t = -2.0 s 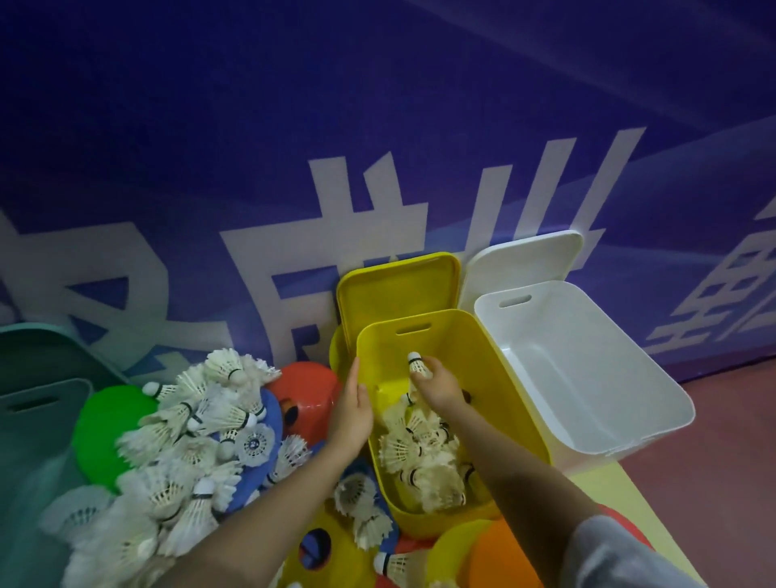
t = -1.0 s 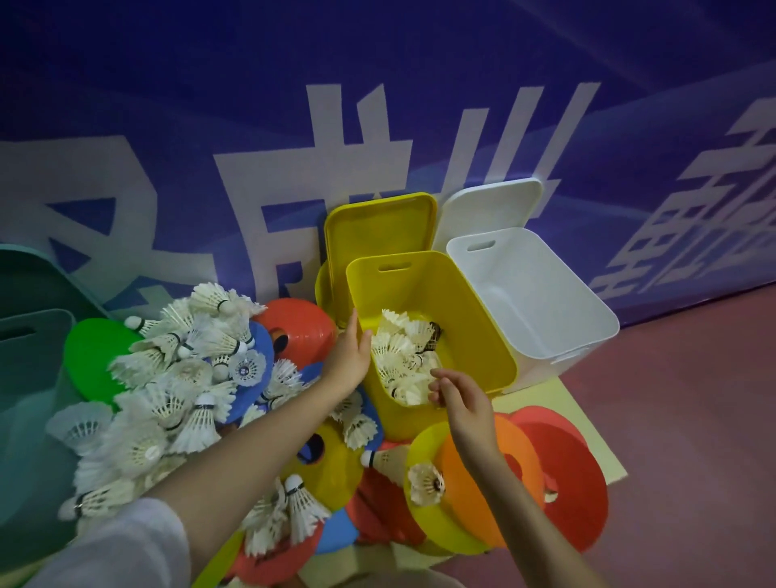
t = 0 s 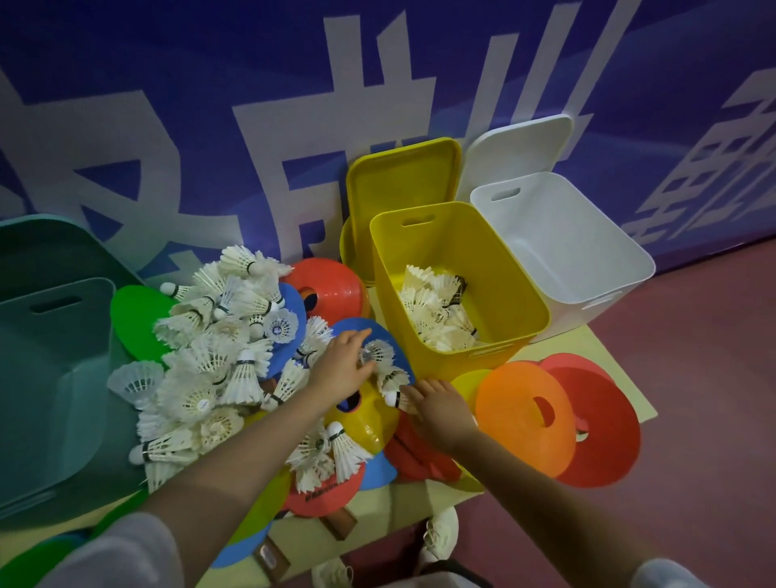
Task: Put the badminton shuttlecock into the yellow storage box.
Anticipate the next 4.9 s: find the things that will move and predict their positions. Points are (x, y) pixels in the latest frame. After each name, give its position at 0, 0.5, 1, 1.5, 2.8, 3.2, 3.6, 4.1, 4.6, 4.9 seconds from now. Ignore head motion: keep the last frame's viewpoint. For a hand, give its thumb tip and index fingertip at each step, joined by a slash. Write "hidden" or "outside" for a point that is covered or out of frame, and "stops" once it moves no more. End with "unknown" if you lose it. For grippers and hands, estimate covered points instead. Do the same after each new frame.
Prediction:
white feather shuttlecock: (409, 401) (478, 328) (486, 279) (483, 285) (467, 273) (436, 255) (434, 253) (440, 256) stops
white feather shuttlecock: (377, 355) (384, 358) (370, 326) (423, 262) (391, 267) stops
left hand: (375, 358)/(367, 325) (378, 368)/(390, 331) (383, 330)/(375, 302) (433, 265)/(424, 249) (376, 269)/(356, 243) (373, 262)/(356, 237) (375, 259)/(357, 234) (366, 264)/(356, 251) (267, 356)/(279, 341) (228, 375)/(236, 352)
right hand: (415, 427)/(405, 397) (473, 335)/(472, 305) (486, 282)/(487, 258) (486, 281)/(490, 264) (469, 269)/(471, 253) (440, 251)/(444, 241) (438, 243)/(446, 221) (452, 274)/(448, 251) (367, 367)/(369, 346) (380, 394)/(388, 366)

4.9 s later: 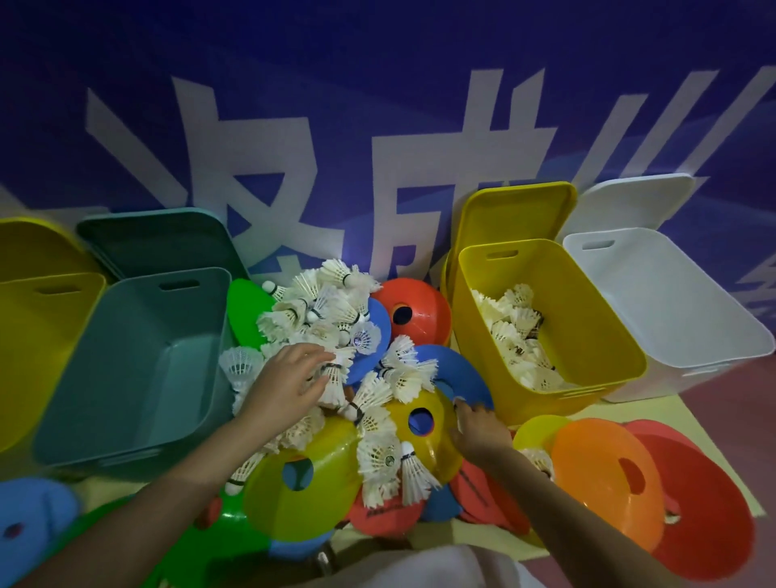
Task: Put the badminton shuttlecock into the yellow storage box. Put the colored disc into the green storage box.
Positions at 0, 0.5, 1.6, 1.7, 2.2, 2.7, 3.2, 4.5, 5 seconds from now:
white feather shuttlecock: (460, 411) (455, 392) (557, 331) (557, 332) (549, 335) (541, 336) (555, 346) stops
white feather shuttlecock: hidden (301, 400) (489, 309) (496, 305) (498, 344) (495, 340) (495, 340) hidden hidden
yellow disc cone: (455, 266) (455, 266) (455, 266) (455, 266) (455, 266) (455, 266) (455, 266) (397, 249) (254, 306)
left hand: (328, 374)/(332, 354) (312, 412)/(317, 358) (520, 301)/(508, 287) (525, 298)/(513, 278) (520, 342)/(517, 329) (487, 296)/(494, 283) (445, 259)/(432, 246) (337, 228)/(341, 203) (182, 310)/(174, 272)
right hand: (450, 424)/(460, 396) (443, 400)/(451, 375) (566, 334)/(575, 314) (566, 335)/(576, 315) (567, 328)/(575, 310) (549, 326)/(553, 308) (499, 214)/(506, 183) (459, 249)/(459, 232) (340, 304)/(339, 294)

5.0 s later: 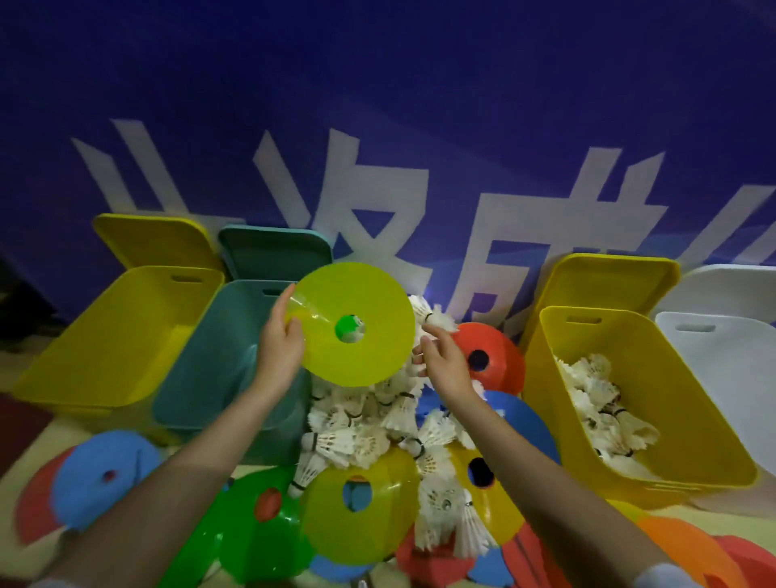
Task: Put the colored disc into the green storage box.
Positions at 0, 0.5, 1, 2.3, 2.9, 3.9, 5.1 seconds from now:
yellow disc cone: (350, 325) (208, 352) (244, 346) (263, 349) (266, 361) hidden hidden
green disc cone: (333, 328) (330, 327) (336, 330) (345, 326) (314, 340) (261, 363) (264, 360)
left hand: (293, 317)/(293, 284) (134, 368)/(121, 337) (182, 353)/(169, 324) (226, 353)/(224, 333) (243, 349)/(247, 319) (195, 335)/(200, 309) (334, 386)/(339, 361)
right hand: (424, 338)/(422, 328) (305, 317)/(336, 313) (321, 301)/(341, 300) (382, 354)/(392, 329) (341, 367)/(356, 345) (273, 359)/(289, 346) (399, 409)/(422, 393)

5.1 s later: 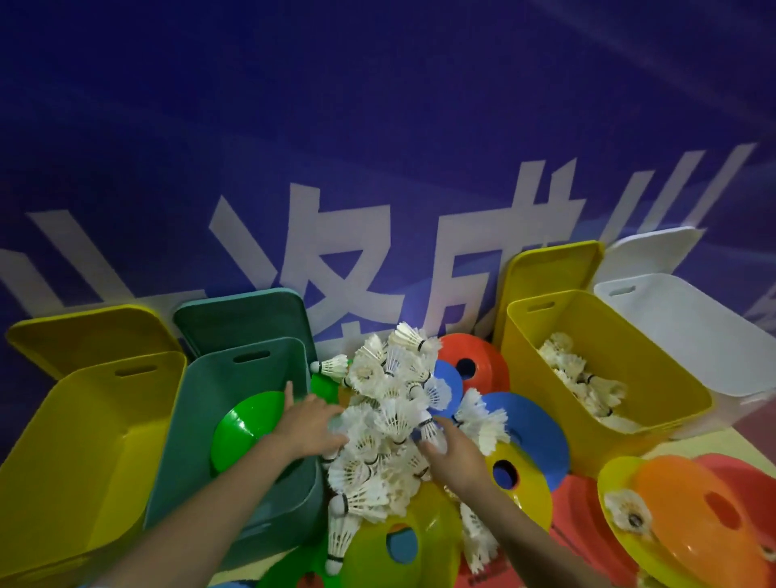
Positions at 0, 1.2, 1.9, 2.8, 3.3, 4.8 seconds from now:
white plastic shuttlecock: (343, 424) (544, 345) (571, 370) hidden hidden hidden
white feather shuttlecock: (430, 434) (624, 362) (602, 378) hidden hidden hidden
white feather shuttlecock: hidden hidden hidden (425, 403) (412, 413) (583, 345)
white feather shuttlecock: (486, 430) (486, 430) (486, 430) (486, 430) (488, 428) (628, 362)
left hand: (350, 435)/(344, 408) (541, 331)/(535, 316) (573, 354)/(557, 352) (418, 400)/(424, 384) (426, 429)/(398, 389) (592, 342)/(580, 316)
right hand: (421, 437)/(435, 413) (622, 358)/(629, 360) (603, 376)/(606, 371) (499, 401)/(491, 385) (471, 441)/(487, 424) (631, 366)/(641, 353)

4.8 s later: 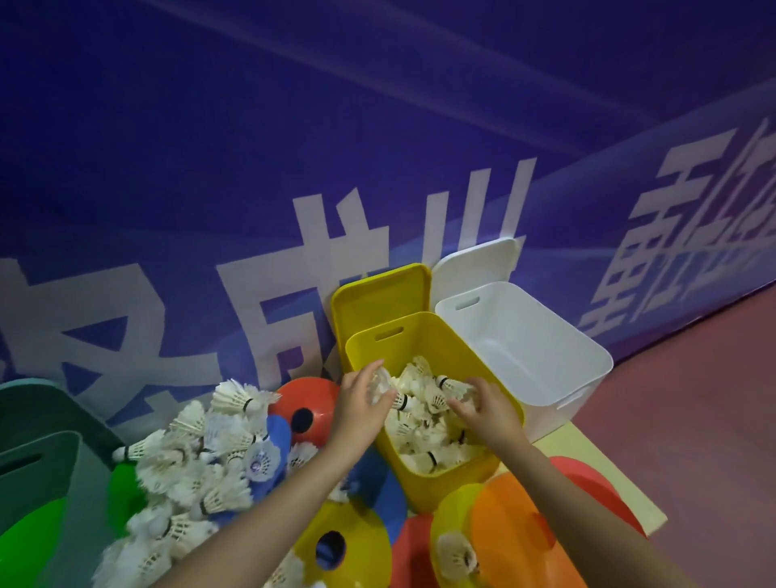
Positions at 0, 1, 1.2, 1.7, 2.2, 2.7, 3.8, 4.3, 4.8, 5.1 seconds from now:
white feather shuttlecock: (387, 389) (407, 393) (400, 405) hidden hidden hidden hidden hidden hidden hidden
white feather shuttlecock: (455, 389) (456, 416) (458, 420) (460, 424) (460, 424) (460, 424) hidden hidden hidden hidden
white feather shuttlecock: hidden hidden (334, 484) (334, 484) (324, 488) (336, 496) (461, 403) (459, 413) (449, 403) hidden
white feather shuttlecock: outside outside outside outside outside (281, 586) (409, 384) (399, 388) hidden hidden
left hand: (395, 385)/(385, 356) (400, 392)/(401, 371) (361, 407)/(365, 387) (275, 496)/(288, 480) outside/(304, 556) outside/(287, 541) (425, 387)/(406, 368) (403, 397)/(393, 378) (357, 382)/(351, 369) (369, 381)/(352, 367)
right hand: (448, 397)/(464, 379) (450, 416)/(462, 386) (462, 399)/(462, 386) (340, 450)/(334, 439) (322, 498)/(332, 471) (332, 504)/(346, 493) (459, 404)/(467, 391) (465, 413)/(466, 396) (451, 405)/(457, 386) (460, 398)/(460, 387)

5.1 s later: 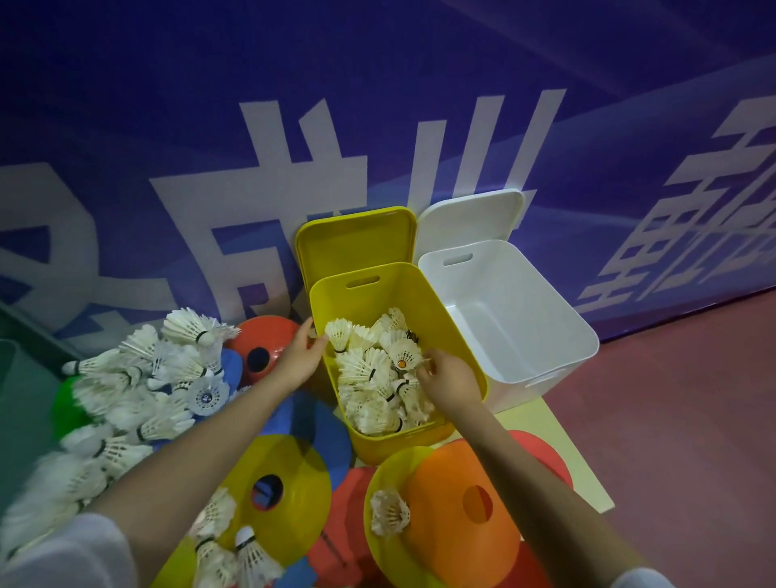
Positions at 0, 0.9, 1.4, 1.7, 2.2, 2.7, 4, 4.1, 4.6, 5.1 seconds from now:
white feather shuttlecock: (255, 559) (246, 565) (254, 553) (271, 520) (427, 361) (428, 366) hidden hidden hidden hidden
white feather shuttlecock: (209, 464) (209, 464) (221, 461) (210, 443) (333, 354) (380, 330) hidden hidden hidden hidden
white feather shuttlecock: (389, 512) (389, 512) (389, 512) (389, 512) (389, 512) (389, 512) (389, 512) (389, 512) (389, 512) (360, 502)
left hand: (327, 331)/(313, 313) (200, 463)/(205, 419) (209, 479)/(215, 432) (199, 456)/(201, 411) (336, 366)/(327, 326) (379, 337)/(375, 305) (317, 327)/(321, 309) (313, 344)/(320, 325) (247, 455)/(267, 443) (213, 545)/(222, 477)
right hand: (420, 363)/(425, 350) (241, 530)/(263, 499) (241, 570)/(259, 521) (255, 531)/(265, 495) (421, 358)/(429, 340) (426, 367)/(432, 350) (412, 370)/(405, 358) (418, 390)/(411, 380) (390, 536)/(385, 466) (343, 520)/(362, 465)

